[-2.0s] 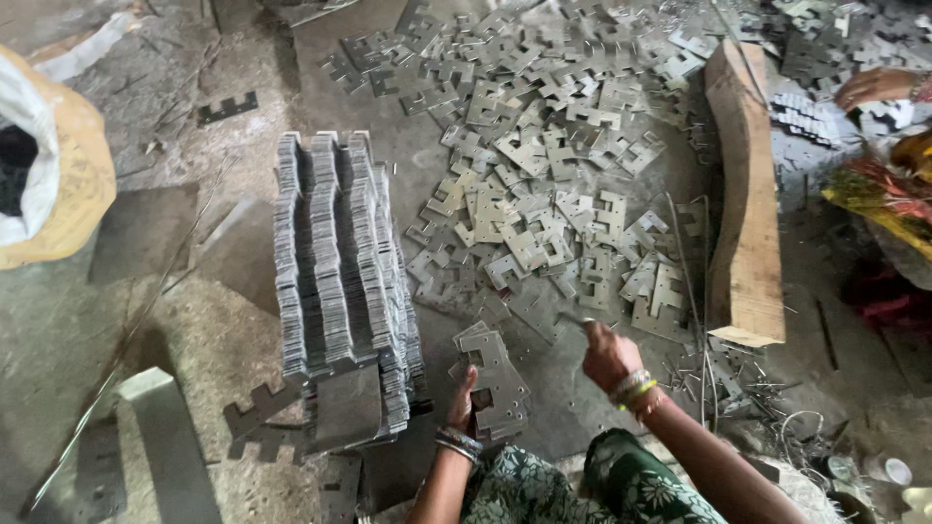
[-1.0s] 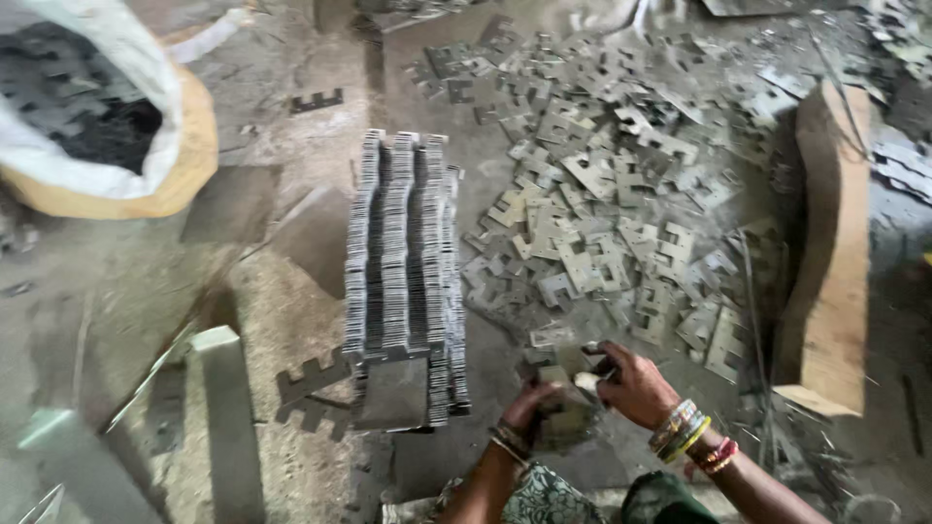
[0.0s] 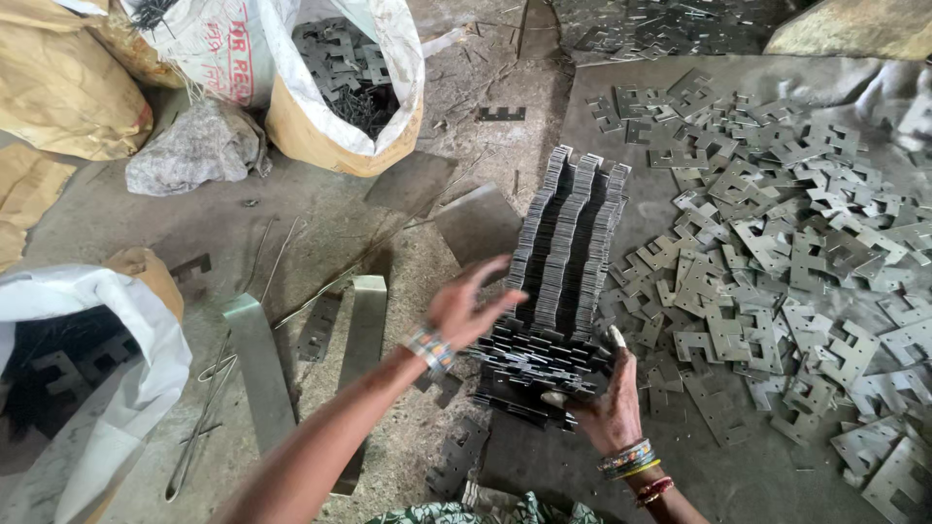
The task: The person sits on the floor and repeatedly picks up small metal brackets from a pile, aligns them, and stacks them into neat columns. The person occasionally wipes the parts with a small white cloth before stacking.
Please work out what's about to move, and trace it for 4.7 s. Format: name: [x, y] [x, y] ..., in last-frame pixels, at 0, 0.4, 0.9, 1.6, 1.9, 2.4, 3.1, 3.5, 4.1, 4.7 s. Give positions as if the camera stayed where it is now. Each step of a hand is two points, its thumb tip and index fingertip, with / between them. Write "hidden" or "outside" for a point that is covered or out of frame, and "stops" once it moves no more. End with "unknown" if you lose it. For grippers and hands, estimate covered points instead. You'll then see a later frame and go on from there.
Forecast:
bundle of E-shaped metal plates: [542, 360] [543, 367] [549, 363] [535, 360] [539, 356] [533, 359] [534, 353] [533, 354] [536, 353] [517, 344]
left hand: [516, 303]/[505, 262] [495, 329]/[483, 303] [510, 319]/[502, 283] [482, 355]/[484, 326] [491, 343]/[483, 322] [494, 345]/[490, 317] [506, 338]/[487, 302] [511, 339]/[480, 295] [508, 354]/[502, 343] [480, 299]/[472, 289]
right hand: [552, 399]/[615, 332] [574, 392]/[604, 348] [560, 400]/[605, 343] [538, 403]/[592, 341] [534, 397]/[607, 321] [543, 411]/[594, 360] [532, 430]/[591, 345] [537, 434]/[577, 338] [565, 409]/[562, 369] [540, 395]/[576, 333]

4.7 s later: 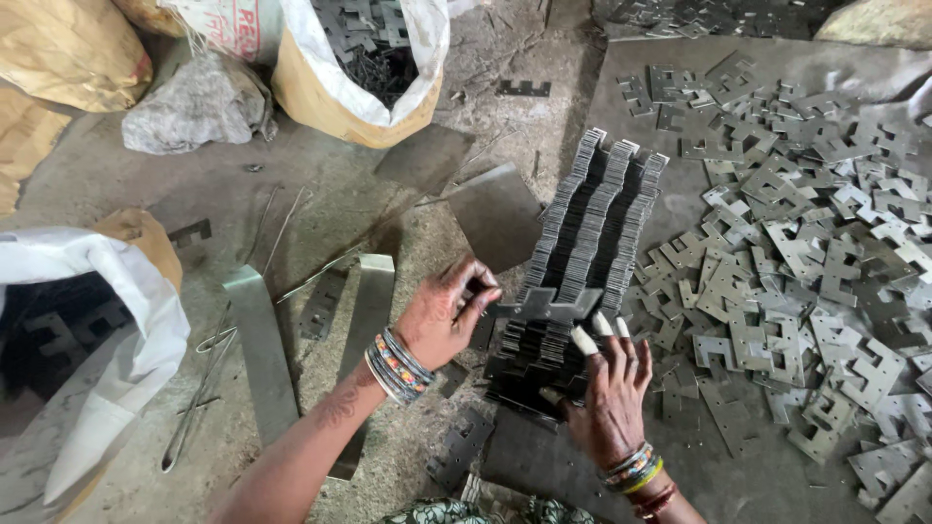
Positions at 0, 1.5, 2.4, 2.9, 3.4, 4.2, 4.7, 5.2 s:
bundle of E-shaped metal plates: [536, 346] [552, 363] stops
left hand: [496, 292]/[488, 281] [514, 386]/[511, 308] [507, 303]/[499, 270] [530, 246]/[534, 242] [543, 167]/[559, 170] [576, 151]/[575, 152] [533, 182]/[543, 185] [494, 236]/[532, 234]
right hand: [548, 392]/[592, 331] [562, 405]/[620, 353] [594, 369]/[643, 319] [617, 306]/[637, 279] [695, 219]/[699, 204] [690, 175]/[697, 157] [683, 280]/[662, 265] [641, 299]/[651, 273]

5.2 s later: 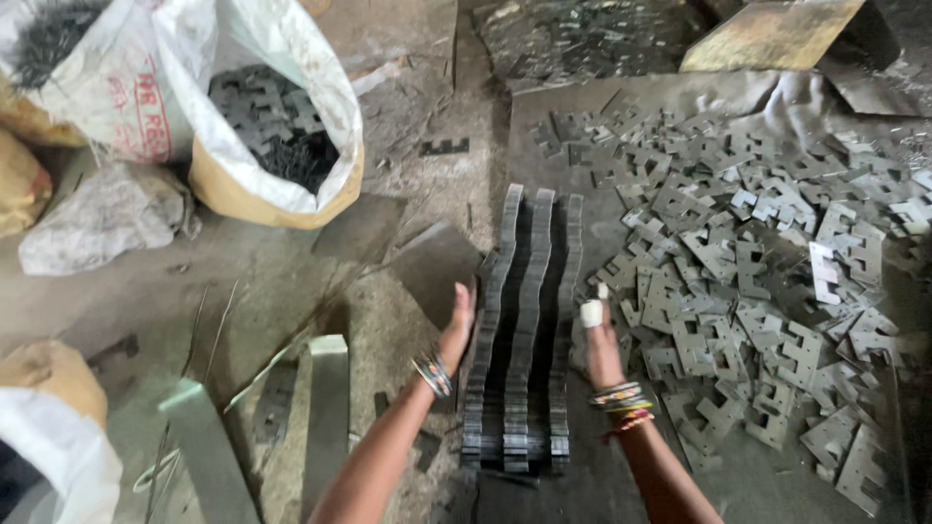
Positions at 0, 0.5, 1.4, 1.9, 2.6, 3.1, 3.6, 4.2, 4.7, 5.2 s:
bundle of E-shaped metal plates: [515, 437] [515, 443] [511, 413] [511, 413] [513, 404] [516, 400] [510, 414] [510, 414] hidden hidden
left hand: [442, 290]/[479, 280] [477, 448]/[460, 383] [462, 430]/[456, 384] [453, 434]/[436, 392] [498, 463]/[495, 446] [501, 466]/[498, 449] [442, 350]/[444, 313] [444, 287]/[446, 270] [717, 439]/[708, 386] [661, 427]/[640, 401]
right hand: [591, 323]/[595, 297] [563, 480]/[574, 410] [539, 444]/[507, 416] [525, 445]/[499, 413] [504, 429]/[473, 397] [513, 423]/[477, 397] [569, 361]/[610, 331] [569, 347]/[598, 298] [843, 483]/[869, 481] [796, 478]/[826, 480]

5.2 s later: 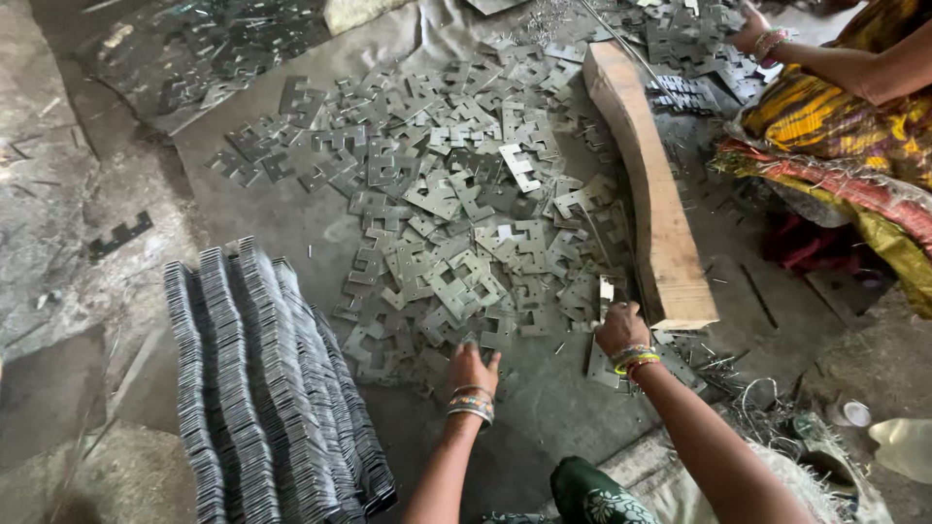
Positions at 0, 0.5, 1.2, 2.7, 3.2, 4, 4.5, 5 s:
handful of E-shaped metal plates: [478, 338] [501, 360] [502, 398] [493, 412] [497, 417] [497, 411] [497, 413] [483, 427]
left hand: [501, 353]/[476, 343] [518, 352]/[498, 341] [518, 399]/[490, 377] [496, 407]/[497, 399] [499, 413]/[492, 400] [478, 396]/[508, 398] [452, 399]/[483, 390] [434, 407]/[460, 396]
right hand: [601, 323]/[618, 309] [595, 358]/[589, 347] [608, 376]/[610, 366] [583, 344]/[557, 325] [539, 275]/[548, 257] [548, 373]/[530, 368] [549, 316]/[556, 291] [533, 307]/[553, 293]

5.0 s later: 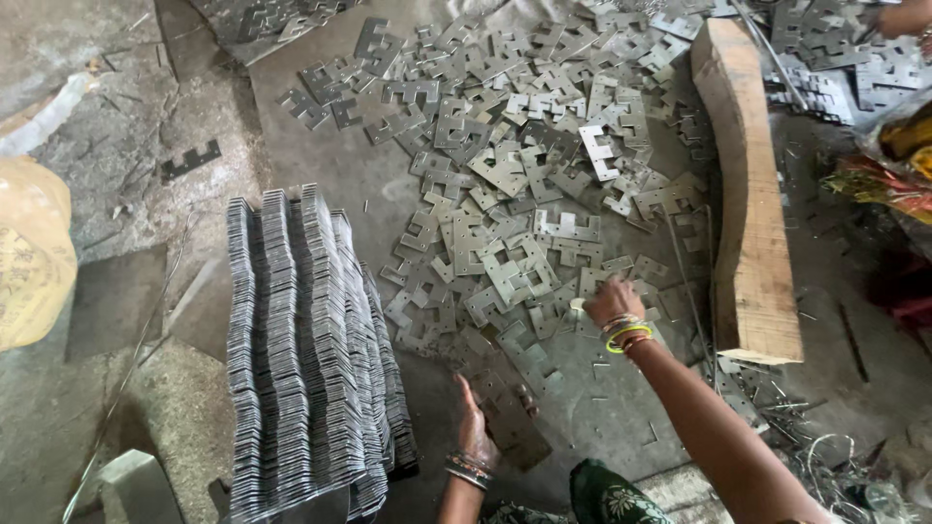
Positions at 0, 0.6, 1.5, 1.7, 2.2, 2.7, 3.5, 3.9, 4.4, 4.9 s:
left hand: [461, 382]/[488, 375] [496, 395]/[490, 366] [487, 382]/[513, 383] [508, 392]/[515, 391] [494, 390]/[523, 402] [499, 395]/[506, 390] [490, 394]/[515, 393] [479, 381]/[496, 375] [477, 398]/[496, 388] [466, 378]/[485, 362]
right hand: [580, 300]/[604, 289] [569, 353]/[563, 320] [549, 387]/[546, 366] [595, 302]/[615, 286] [614, 325]/[615, 309] [644, 364]/[666, 336] [624, 298]/[657, 295] [537, 390]/[544, 355] [560, 300]/[566, 288] [532, 321]/[537, 289]

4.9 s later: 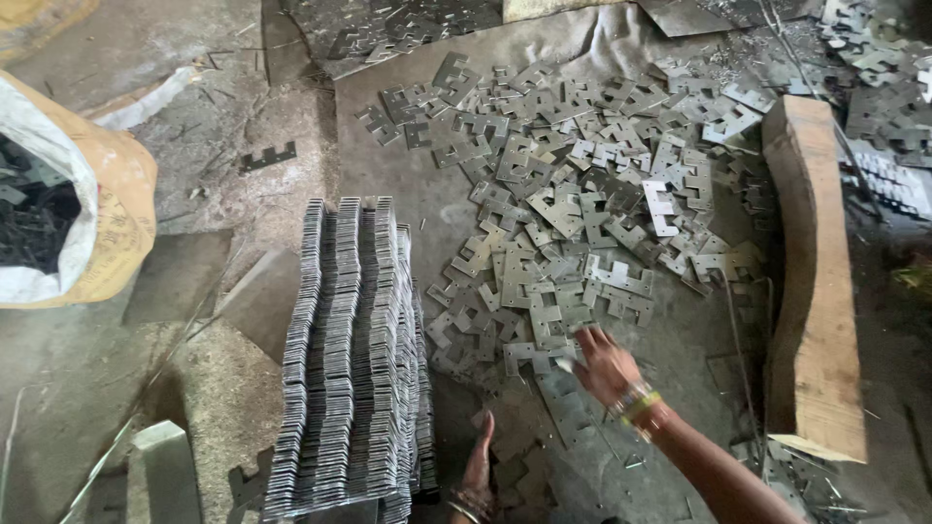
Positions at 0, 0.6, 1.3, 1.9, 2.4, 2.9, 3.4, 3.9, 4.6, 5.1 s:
handful of E-shaped metal plates: [517, 458] [505, 448] [517, 460] [518, 464] [533, 458] [534, 450] [518, 454] [517, 443] [522, 453] [517, 462]
E-shaped metal plate: [562, 397] [562, 397] [601, 431] hidden hidden hidden hidden hidden hidden hidden
left hand: [488, 410]/[507, 397] [465, 419]/[481, 419] [500, 432]/[513, 419] [502, 431]/[508, 422] [499, 425]/[532, 428] [528, 415]/[538, 400] [503, 419]/[527, 415] [516, 415]/[530, 412] [510, 418]/[529, 411] [506, 435]/[522, 431]
right hand: [564, 363]/[573, 332] [603, 380]/[609, 370] [605, 430]/[607, 384] [589, 436]/[558, 419] [620, 392]/[615, 367] [627, 392]/[637, 377] [591, 363]/[599, 343] [626, 331]/[609, 299] [596, 331]/[560, 317] [653, 399]/[635, 364]

